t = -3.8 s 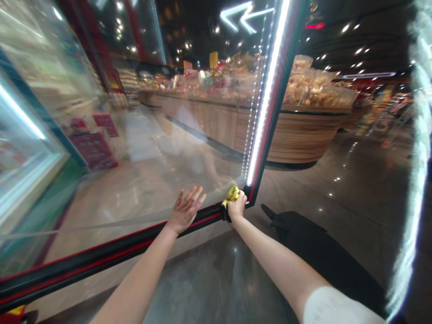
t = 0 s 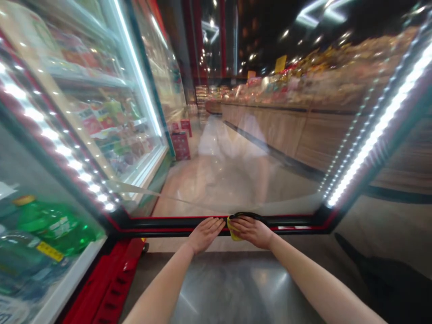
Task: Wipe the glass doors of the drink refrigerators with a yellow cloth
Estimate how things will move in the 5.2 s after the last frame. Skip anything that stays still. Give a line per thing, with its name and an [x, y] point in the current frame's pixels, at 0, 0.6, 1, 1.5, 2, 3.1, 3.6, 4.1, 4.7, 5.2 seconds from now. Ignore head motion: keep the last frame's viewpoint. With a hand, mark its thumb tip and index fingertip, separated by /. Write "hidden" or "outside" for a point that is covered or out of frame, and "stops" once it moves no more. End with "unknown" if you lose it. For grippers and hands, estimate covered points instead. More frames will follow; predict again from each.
yellow cloth with black backing: [240, 226] [288, 219] [318, 218] [350, 182] [361, 180] [368, 187] [380, 177] outside outside [357, 245]
red glass fridge door with Coca-Cola logo and LED strips: [223, 59] [223, 59] [223, 59] [223, 59] [223, 59] [223, 59] [223, 59] hidden hidden outside
left hand: [213, 232]/[226, 225] [268, 229]/[279, 219] [284, 230]/[293, 219] [295, 221]/[304, 209] [311, 211]/[325, 196] [348, 177]/[376, 163] [367, 163]/[411, 143] outside outside outside
right hand: [240, 236]/[230, 232] [287, 228]/[279, 224] [315, 225]/[306, 223] [350, 191]/[337, 178] [364, 181]/[376, 160] [370, 182]/[361, 175] [384, 164]/[372, 157] outside outside [355, 243]/[351, 223]

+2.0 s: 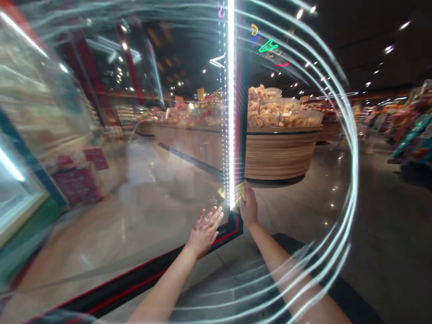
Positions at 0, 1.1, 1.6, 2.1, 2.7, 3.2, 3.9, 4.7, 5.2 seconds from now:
yellow cloth with black backing: [241, 193] [247, 196] [247, 189] [253, 152] [265, 130] [253, 245] [264, 108] outside outside
red glass fridge door with Coca-Cola logo and LED strips: [135, 67] [135, 67] [135, 67] outside outside [134, 61] outside outside hidden
left hand: [219, 231]/[224, 214] [232, 193]/[243, 179] [233, 182]/[246, 166] [232, 126]/[250, 95] [251, 134]/[259, 82] [250, 160]/[271, 123] [238, 116]/[259, 83] [226, 11]/outside outside
right hand: [243, 193]/[244, 176] [247, 193]/[243, 188] [246, 180]/[242, 175] [249, 144]/[246, 133] [259, 131]/[262, 111] [252, 245]/[249, 227] [258, 99]/[259, 84] outside outside

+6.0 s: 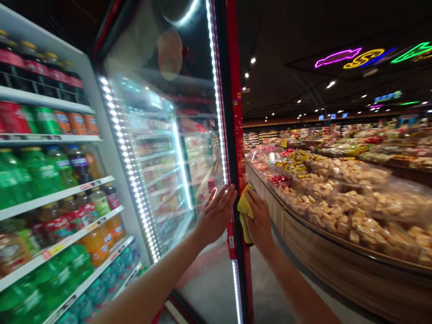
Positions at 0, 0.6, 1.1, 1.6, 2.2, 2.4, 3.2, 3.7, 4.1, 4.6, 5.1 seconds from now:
yellow cloth with black backing: [246, 211] [121, 301] hidden hidden hidden hidden hidden hidden hidden hidden hidden
red glass fridge door with Coca-Cola logo and LED strips: [179, 180] outside hidden hidden hidden hidden hidden hidden hidden hidden hidden
left hand: [228, 211]/[237, 193] [104, 323]/[52, 298] unknown
right hand: [244, 210]/[243, 192] [126, 293]/[122, 243] unknown

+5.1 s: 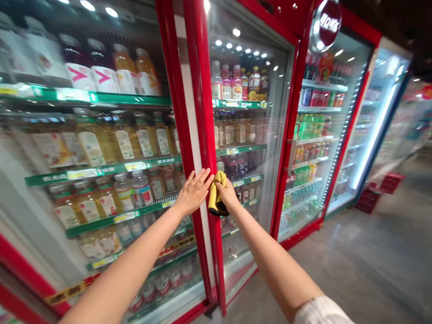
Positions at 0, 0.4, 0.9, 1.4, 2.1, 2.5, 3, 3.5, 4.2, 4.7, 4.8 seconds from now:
yellow cloth with black backing: [217, 194] [289, 218] outside outside outside outside outside outside outside [429, 40] outside
red glass fridge door with grey inner frame: [246, 167] [272, 168] [330, 180] [331, 187] [326, 147] [324, 129] stops
left hand: [205, 190]/[215, 176] [260, 205]/[281, 199] [396, 220]/outside outside [401, 100]/[424, 73] [404, 75]/[421, 49] [402, 75]/[418, 51] [400, 72]/[409, 42] [372, 77]/[384, 55] [348, 79]/[356, 59] [345, 81]/[354, 61]
right hand: [215, 182]/[214, 179] [279, 202]/[277, 197] outside/[427, 195] unknown

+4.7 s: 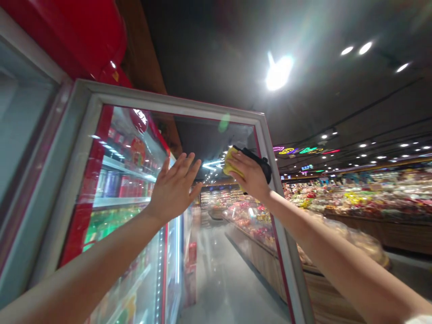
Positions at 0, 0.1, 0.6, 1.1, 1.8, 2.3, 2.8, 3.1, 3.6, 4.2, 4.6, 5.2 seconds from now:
yellow cloth with black backing: [242, 163] [249, 162] [239, 162] [229, 163] [196, 166] [190, 168] [199, 158] [172, 158] [165, 172] [148, 155] [125, 163] [117, 154]
left hand: [200, 182]/[201, 162] [197, 184]/[199, 163] [192, 187]/[196, 166] [170, 198]/[174, 174] [155, 203]/[157, 176] [145, 208]/[149, 180] [145, 209]/[146, 180] [134, 206]/[134, 176] [118, 213]/[122, 185] [95, 227]/[105, 196] [91, 226]/[94, 195] [80, 230]/[65, 194]
right hand: [230, 166]/[226, 157] [236, 164]/[232, 155] [227, 162]/[224, 148] [216, 163]/[213, 153] [185, 172]/[177, 161] [177, 176]/[168, 165] [185, 165]/[177, 152] [164, 167]/[153, 154] [153, 181]/[141, 170] [128, 167]/[119, 157] [104, 172]/[88, 161] [91, 165]/[88, 153]

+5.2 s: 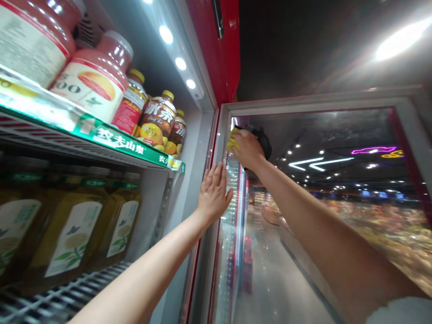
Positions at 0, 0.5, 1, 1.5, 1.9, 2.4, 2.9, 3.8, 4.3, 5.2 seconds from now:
yellow cloth with black backing: [244, 144] [242, 149] [256, 162] [269, 163] [290, 155] [317, 159] [335, 165] [380, 167] [396, 171] [431, 181]
left hand: [230, 189]/[226, 166] [228, 195]/[224, 172] [231, 188]/[228, 167] [237, 172]/[235, 153] [254, 168]/[250, 151] [271, 166]/[267, 148] [286, 168]/[283, 149] [309, 176]/[311, 154] [329, 186]/[335, 163] [338, 193]/[347, 169]
right hand: [233, 150]/[229, 143] [233, 157]/[226, 149] [243, 167]/[235, 158] [256, 166]/[249, 158] [274, 158]/[269, 148] [296, 157]/[293, 147] [315, 163]/[308, 153] [354, 160]/[355, 146] [372, 167]/[376, 150] [402, 175]/[407, 155]

